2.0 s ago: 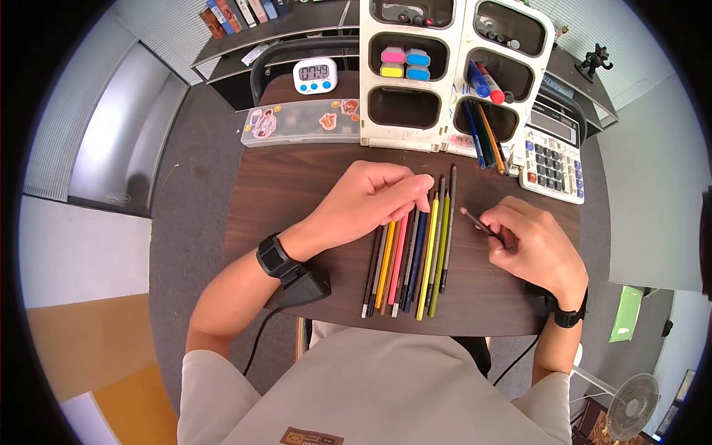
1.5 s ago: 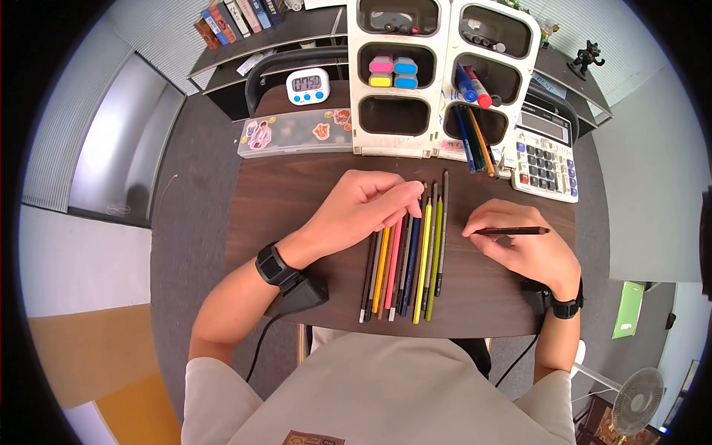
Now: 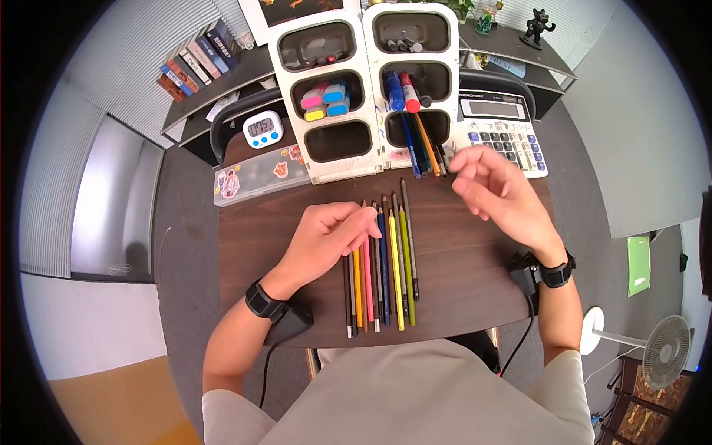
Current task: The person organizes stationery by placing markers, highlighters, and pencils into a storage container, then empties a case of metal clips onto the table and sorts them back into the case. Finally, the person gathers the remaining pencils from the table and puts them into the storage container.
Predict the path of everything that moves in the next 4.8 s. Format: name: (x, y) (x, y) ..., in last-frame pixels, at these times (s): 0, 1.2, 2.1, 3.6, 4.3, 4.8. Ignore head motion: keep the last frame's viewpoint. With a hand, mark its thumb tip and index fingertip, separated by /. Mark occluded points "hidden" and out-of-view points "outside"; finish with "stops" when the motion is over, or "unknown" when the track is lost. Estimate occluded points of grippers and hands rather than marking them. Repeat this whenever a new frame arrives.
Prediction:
gray pencil with black end: (411, 238) (402, 216) (405, 221) (398, 153) stops
olive green pencil: (407, 264) (407, 264) (407, 264) (407, 264) (451, 241) (438, 236)
left hand: (368, 208)/(373, 238) (375, 216)/(384, 229) (359, 199)/(381, 218) (363, 204)/(377, 227) (363, 201)/(377, 225) (377, 223)/(387, 207)
right hand: (455, 190)/(447, 169) (440, 243)/(433, 231) (432, 308)/(408, 275) (417, 277)/(400, 268) (446, 234)/(430, 198) (437, 238)/(426, 218)

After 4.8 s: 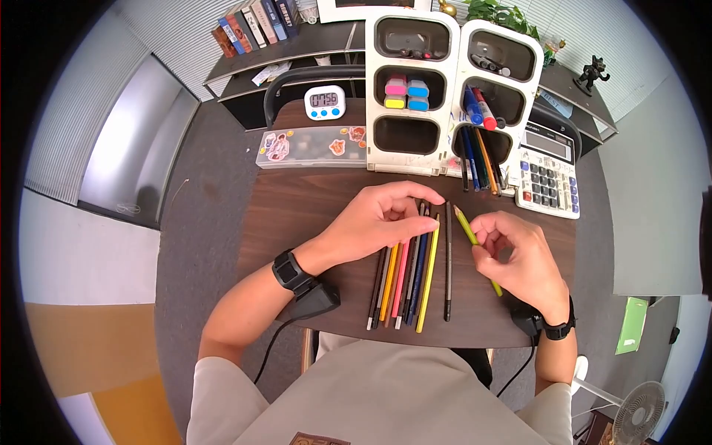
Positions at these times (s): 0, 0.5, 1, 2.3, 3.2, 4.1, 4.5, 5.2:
olive green pencil: (478, 250) (458, 268) (457, 212) (485, 160) stops
gray pencil with black end: (448, 261) (448, 261) (448, 261) (448, 261) (463, 226) (443, 218) (469, 206) (511, 198)
left hand: (430, 223)/(440, 211) (430, 245)/(443, 239) (387, 160)/(407, 164) (407, 178)/(431, 187) (409, 184)/(428, 199) (399, 173)/(414, 180) (387, 155)/(414, 162) (400, 171)/(424, 188)
right hand: (478, 252)/(473, 231) (460, 272)/(453, 259) (507, 273)/(480, 235) (510, 203)/(508, 171) (489, 253)/(488, 231) (471, 272)/(462, 234) (504, 297)/(484, 250) (515, 269)/(519, 239)

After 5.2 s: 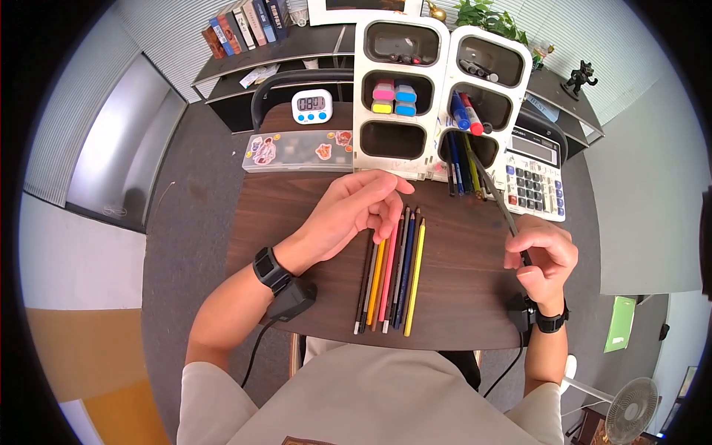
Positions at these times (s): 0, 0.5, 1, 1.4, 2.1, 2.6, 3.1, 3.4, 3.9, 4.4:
gray pencil with black end: (498, 202) (495, 177) (490, 177) (487, 175) hidden hidden hidden hidden hidden hidden
light yellow pencil: (416, 277) (416, 277) (416, 277) (416, 277) (437, 255) (437, 257) (449, 249) (447, 236) (424, 231) (461, 231)
left hand: (387, 176)/(410, 192) (391, 180)/(411, 199) (391, 180)/(411, 202) (392, 180)/(412, 202) (392, 181)/(412, 202) (395, 184)/(413, 205) (398, 188)/(414, 208) (408, 208)/(400, 232) (388, 180)/(404, 202) (388, 176)/(420, 180)
right hand: (502, 272)/(505, 242) (496, 212)/(492, 191) (492, 207)/(487, 185) (491, 216)/(488, 195) (447, 281)/(449, 263) (457, 275)/(465, 263) (461, 269)/(467, 262) (462, 264)/(467, 257) (457, 287)/(446, 253) (466, 312)/(463, 283)

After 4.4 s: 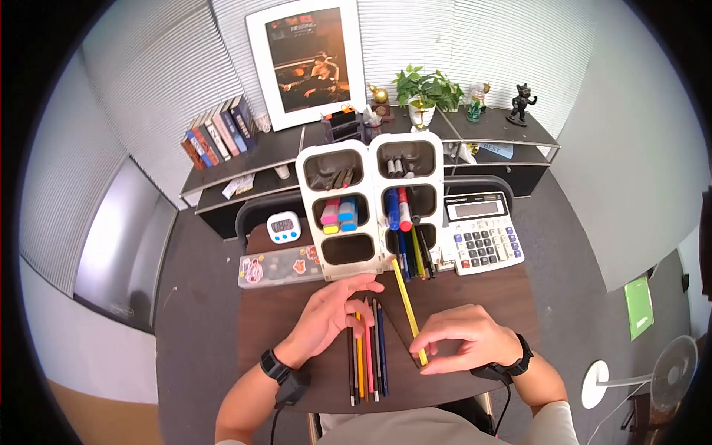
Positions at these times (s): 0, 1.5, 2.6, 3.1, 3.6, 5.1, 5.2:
light yellow pencil: (408, 310) (410, 251) stops
brown pencil: (399, 334) (399, 334) (385, 315) (415, 300) (415, 274) hidden hidden
left hand: (343, 283)/(373, 277) (376, 274)/(395, 252) (374, 304)/(388, 289) (380, 299)/(379, 253) (391, 308)/(387, 258) (386, 301)/(391, 264) (381, 297)/(388, 261)
right hand: (421, 371)/(411, 350) (420, 308)/(414, 296) (415, 371)/(397, 346) (413, 365)/(398, 348) (412, 329)/(399, 311) (413, 318)/(396, 306) (399, 347)/(382, 336)

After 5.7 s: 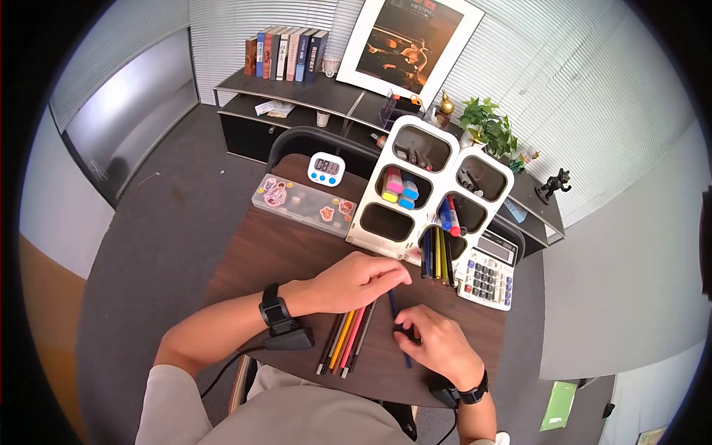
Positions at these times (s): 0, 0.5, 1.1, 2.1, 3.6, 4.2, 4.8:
dark blue pencil: (398, 323) (406, 324) (443, 300) (431, 260) hidden hidden hidden
gray pencil with black end: (364, 332) (364, 332) (364, 332) (364, 332) (407, 313) (394, 304) (401, 291)
left hand: (399, 275)/(409, 274) (396, 322)/(403, 303) (400, 293)/(419, 249) (406, 314)/(425, 262) (398, 309)/(402, 304) (399, 304)/(399, 294) (396, 271)/(410, 270)
right hand: (398, 337)/(401, 326) (409, 338)/(413, 328) (429, 358)/(430, 331) (430, 307)/(431, 275) (414, 332)/(420, 321) (405, 348)/(405, 333) (405, 363)/(399, 350)

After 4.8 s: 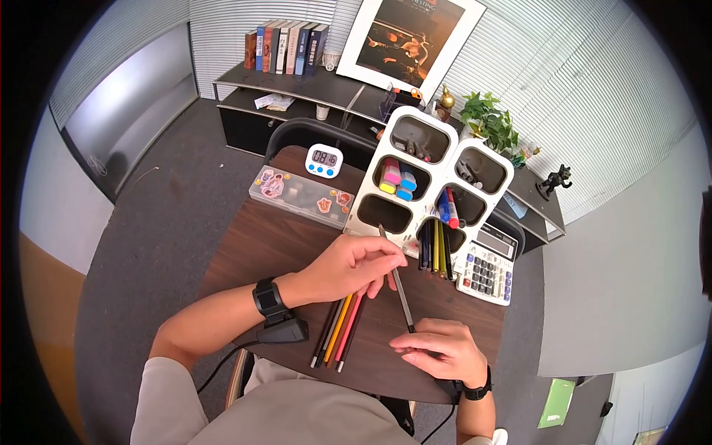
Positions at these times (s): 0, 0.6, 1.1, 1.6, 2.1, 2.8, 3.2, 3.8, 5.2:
gray pencil with black end: (398, 284) (445, 275) (442, 249) hidden hidden hidden hidden hidden hidden
dark pencil with white end: (354, 328) (354, 328) (354, 328) (354, 328) (396, 314) (402, 306) (424, 302) (447, 269) hidden
pink pencil: (350, 320) (350, 320) (350, 320) (350, 320) (350, 320) (350, 320) (350, 320) (350, 320) (378, 318)
left hand: (393, 262)/(407, 262) (402, 295)/(417, 241) (400, 300)/(420, 246) (394, 266)/(413, 248) (396, 273)/(411, 262) (396, 290)/(396, 287) (391, 273)/(417, 241) (403, 297)/(421, 249) (392, 270)/(401, 272)
right hand: (402, 357)/(396, 344) (429, 322)/(427, 310) (424, 306)/(431, 267) (366, 364)/(348, 349) (400, 327)/(401, 305) (404, 343)/(403, 320) (413, 365)/(413, 334) (438, 305)/(439, 287) (386, 340)/(394, 326)

